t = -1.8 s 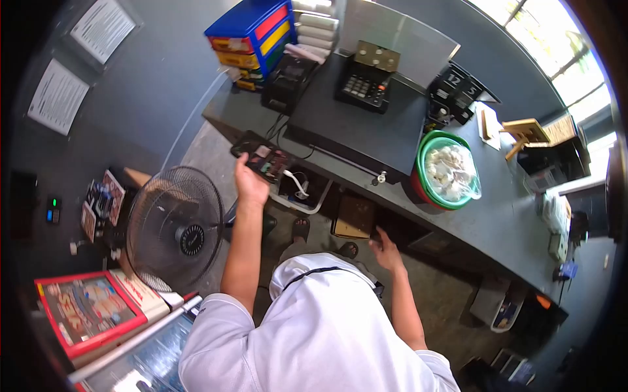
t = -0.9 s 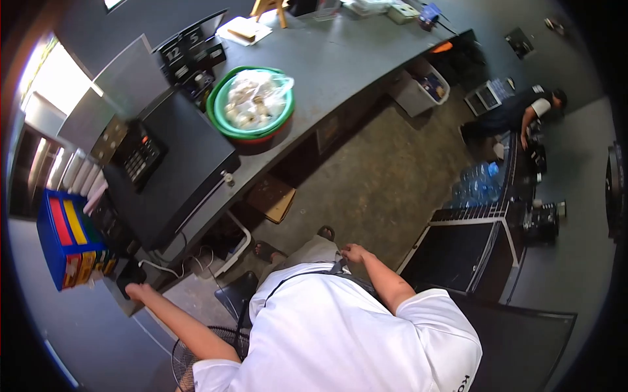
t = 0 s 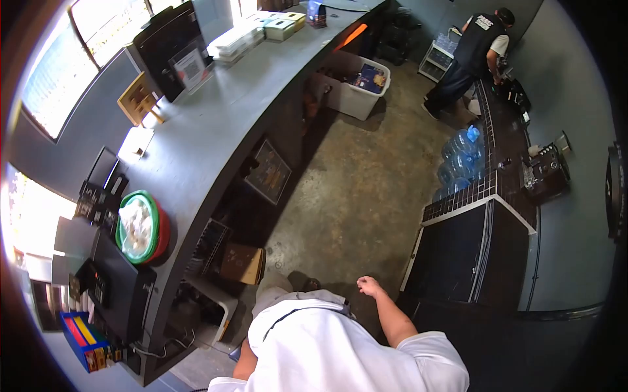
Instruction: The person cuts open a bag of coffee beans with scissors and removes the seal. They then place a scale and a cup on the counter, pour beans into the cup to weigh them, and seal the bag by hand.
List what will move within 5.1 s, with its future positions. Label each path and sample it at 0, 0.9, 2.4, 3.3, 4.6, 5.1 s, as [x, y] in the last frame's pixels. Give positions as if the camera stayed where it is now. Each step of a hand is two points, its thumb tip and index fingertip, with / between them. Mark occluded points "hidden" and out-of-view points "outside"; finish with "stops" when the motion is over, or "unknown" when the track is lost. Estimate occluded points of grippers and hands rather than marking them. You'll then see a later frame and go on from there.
left hand: [257, 324]/[257, 322] [316, 142]/[313, 143] [372, 85]/[372, 91] [390, 80]/[388, 84] [321, 7]/[318, 8] [324, 6]/[320, 6]
right hand: [356, 281]/[358, 281] [387, 238]/[385, 239] [368, 47]/[368, 49] [366, 29]/[363, 34] [331, 17]/[328, 15] [332, 18]/[328, 16]

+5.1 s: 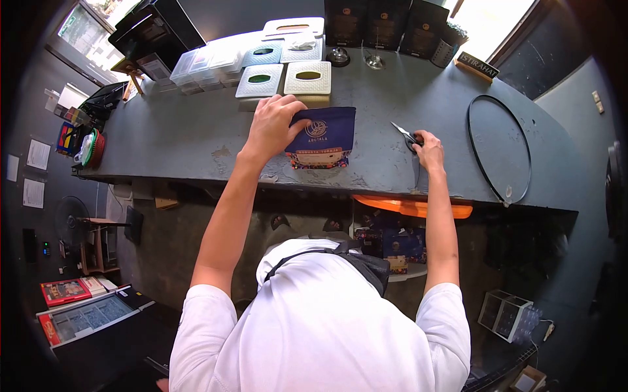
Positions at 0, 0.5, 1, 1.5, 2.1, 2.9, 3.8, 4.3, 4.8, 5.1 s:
black-handled scissors: [408, 137] [403, 136] [440, 153] [436, 164] [381, 127] [378, 115] [372, 115] [361, 114] [349, 108] [348, 108]
left hand: [307, 120]/[302, 112] [324, 120]/[322, 108] [345, 121]/[340, 107] [342, 114]/[336, 108] [349, 110]/[344, 105] [349, 108]/[347, 105] [349, 106]/[346, 102] [348, 105]/[348, 101] [301, 111]/[299, 106] [301, 108]/[299, 105]
right hand: [415, 145]/[417, 134] [409, 143]/[413, 135] [435, 163]/[435, 147] [434, 172]/[440, 150] [393, 141]/[386, 121] [383, 137]/[382, 105] [375, 131]/[374, 107] [366, 124]/[363, 103] [362, 119]/[355, 97] [360, 121]/[345, 87]

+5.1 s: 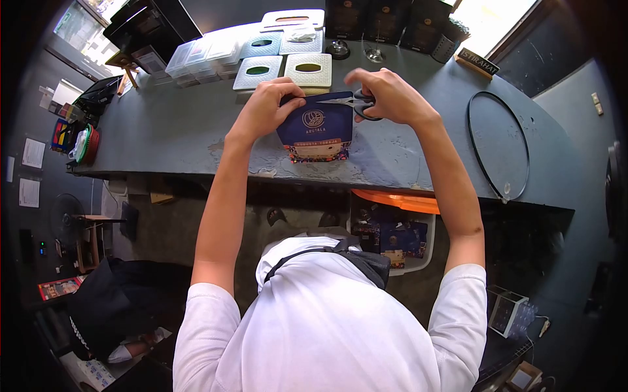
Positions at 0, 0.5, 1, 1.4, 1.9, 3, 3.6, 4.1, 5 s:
blue coffee bean bag: [317, 128] [316, 129] [304, 125] [294, 122] [291, 121] [283, 120] stops
black-handled scissors: [351, 101] [343, 102] [316, 99] [300, 96] [294, 95] [271, 80] [349, 137] stops
blue bag seal strip: hidden hidden hidden hidden hidden [226, 69] [266, 174] [274, 177] [301, 203]
left hand: [303, 101]/[301, 97] [302, 99]/[301, 96] [290, 94]/[290, 90] [281, 94]/[280, 89] [275, 92]/[275, 87] [233, 66]/[232, 62] [252, 174]/[256, 169] [259, 178]/[262, 173] [274, 195]/[274, 194]
right hand: [364, 115]/[348, 80] [355, 115]/[335, 73] [334, 112]/[319, 75] [314, 110]/[306, 81] [298, 109]/[288, 81] [272, 88]/[270, 60] [341, 143]/[360, 133] [342, 144]/[352, 138] [331, 213]/[332, 210]

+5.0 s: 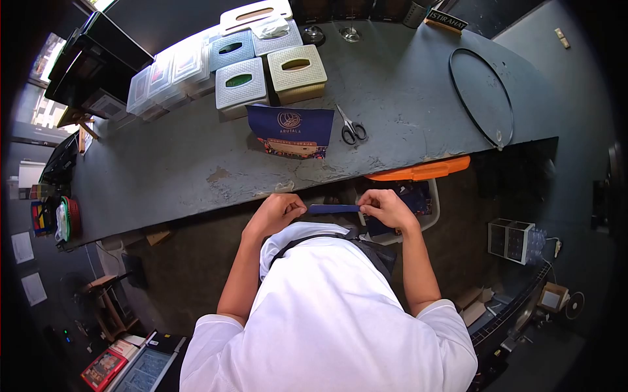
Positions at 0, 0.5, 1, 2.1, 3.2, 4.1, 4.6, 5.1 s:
blue coffee bean bag: [290, 131] [290, 131] [290, 131] [290, 131] [293, 147] stops
blue bag seal strip: [332, 209] [332, 194] [346, 212] [265, 210] [245, 131] [246, 133] [246, 132] [252, 130]
left hand: [303, 211]/[302, 209] [315, 199]/[309, 187] [330, 220]/[327, 213] [268, 191]/[270, 180] [274, 127]/[273, 134] [272, 128]/[273, 135] [276, 128]/[274, 134] [280, 134]/[278, 138]
right hand: [363, 210]/[362, 206] [359, 199]/[357, 195] [375, 210]/[372, 206] [307, 220]/[302, 213] [283, 137]/[287, 136] [283, 133]/[285, 138] stops

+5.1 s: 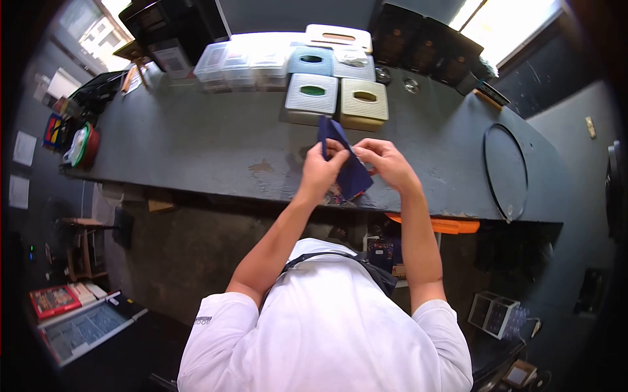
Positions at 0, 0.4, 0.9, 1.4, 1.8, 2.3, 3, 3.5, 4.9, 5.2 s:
blue bag seal strip: [324, 138] [329, 135] [338, 150] [339, 141] [334, 137] [335, 137] [345, 141] [341, 145] [340, 158] [334, 140]
left hand: [347, 150]/[343, 153] [353, 148]/[343, 154] [350, 151]/[337, 161] [351, 147]/[343, 163] [351, 150]/[345, 163] [354, 150]/[350, 160] [350, 151]/[342, 162] [349, 156]/[339, 169] [344, 161]/[333, 169] [348, 145]/[328, 158]
right hand: [355, 148]/[353, 155] [357, 151]/[356, 153] [350, 154]/[350, 159] [351, 156]/[350, 169] [354, 155]/[357, 165] [353, 151]/[355, 167] [355, 161]/[362, 162] [357, 169]/[366, 176] [355, 154]/[359, 149] [348, 151]/[352, 148]

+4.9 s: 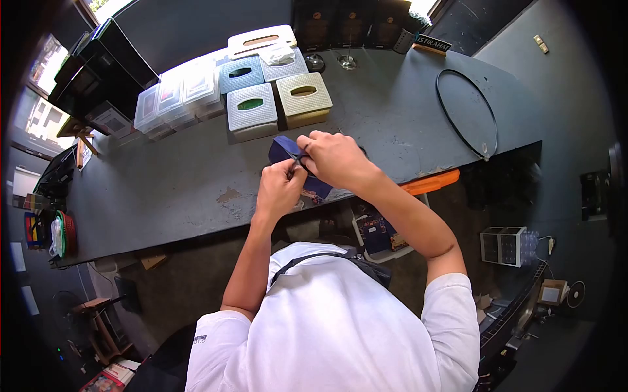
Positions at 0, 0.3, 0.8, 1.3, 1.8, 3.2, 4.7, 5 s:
blue coffee bean bag: [305, 171] [305, 174] [303, 165] [292, 160] [303, 166] [297, 168] [283, 158] [283, 158]
blue bag seal strip: [295, 165] [282, 149] [278, 153] [274, 139] [279, 147] [271, 134] [371, 247] [387, 284]
left hand: [300, 167]/[293, 178] [298, 150]/[284, 169] [276, 164]/[267, 172] [281, 159]/[264, 134] [278, 162]/[273, 148] [268, 150]/[263, 150] [351, 285]/[344, 281] [351, 304]/[345, 300]
right hand: [308, 155]/[310, 149] [300, 155]/[304, 150] [315, 140]/[319, 135] [301, 158]/[301, 144] [315, 153]/[314, 138] [281, 125]/[282, 122] [384, 243]/[385, 250] [395, 287]/[394, 291]

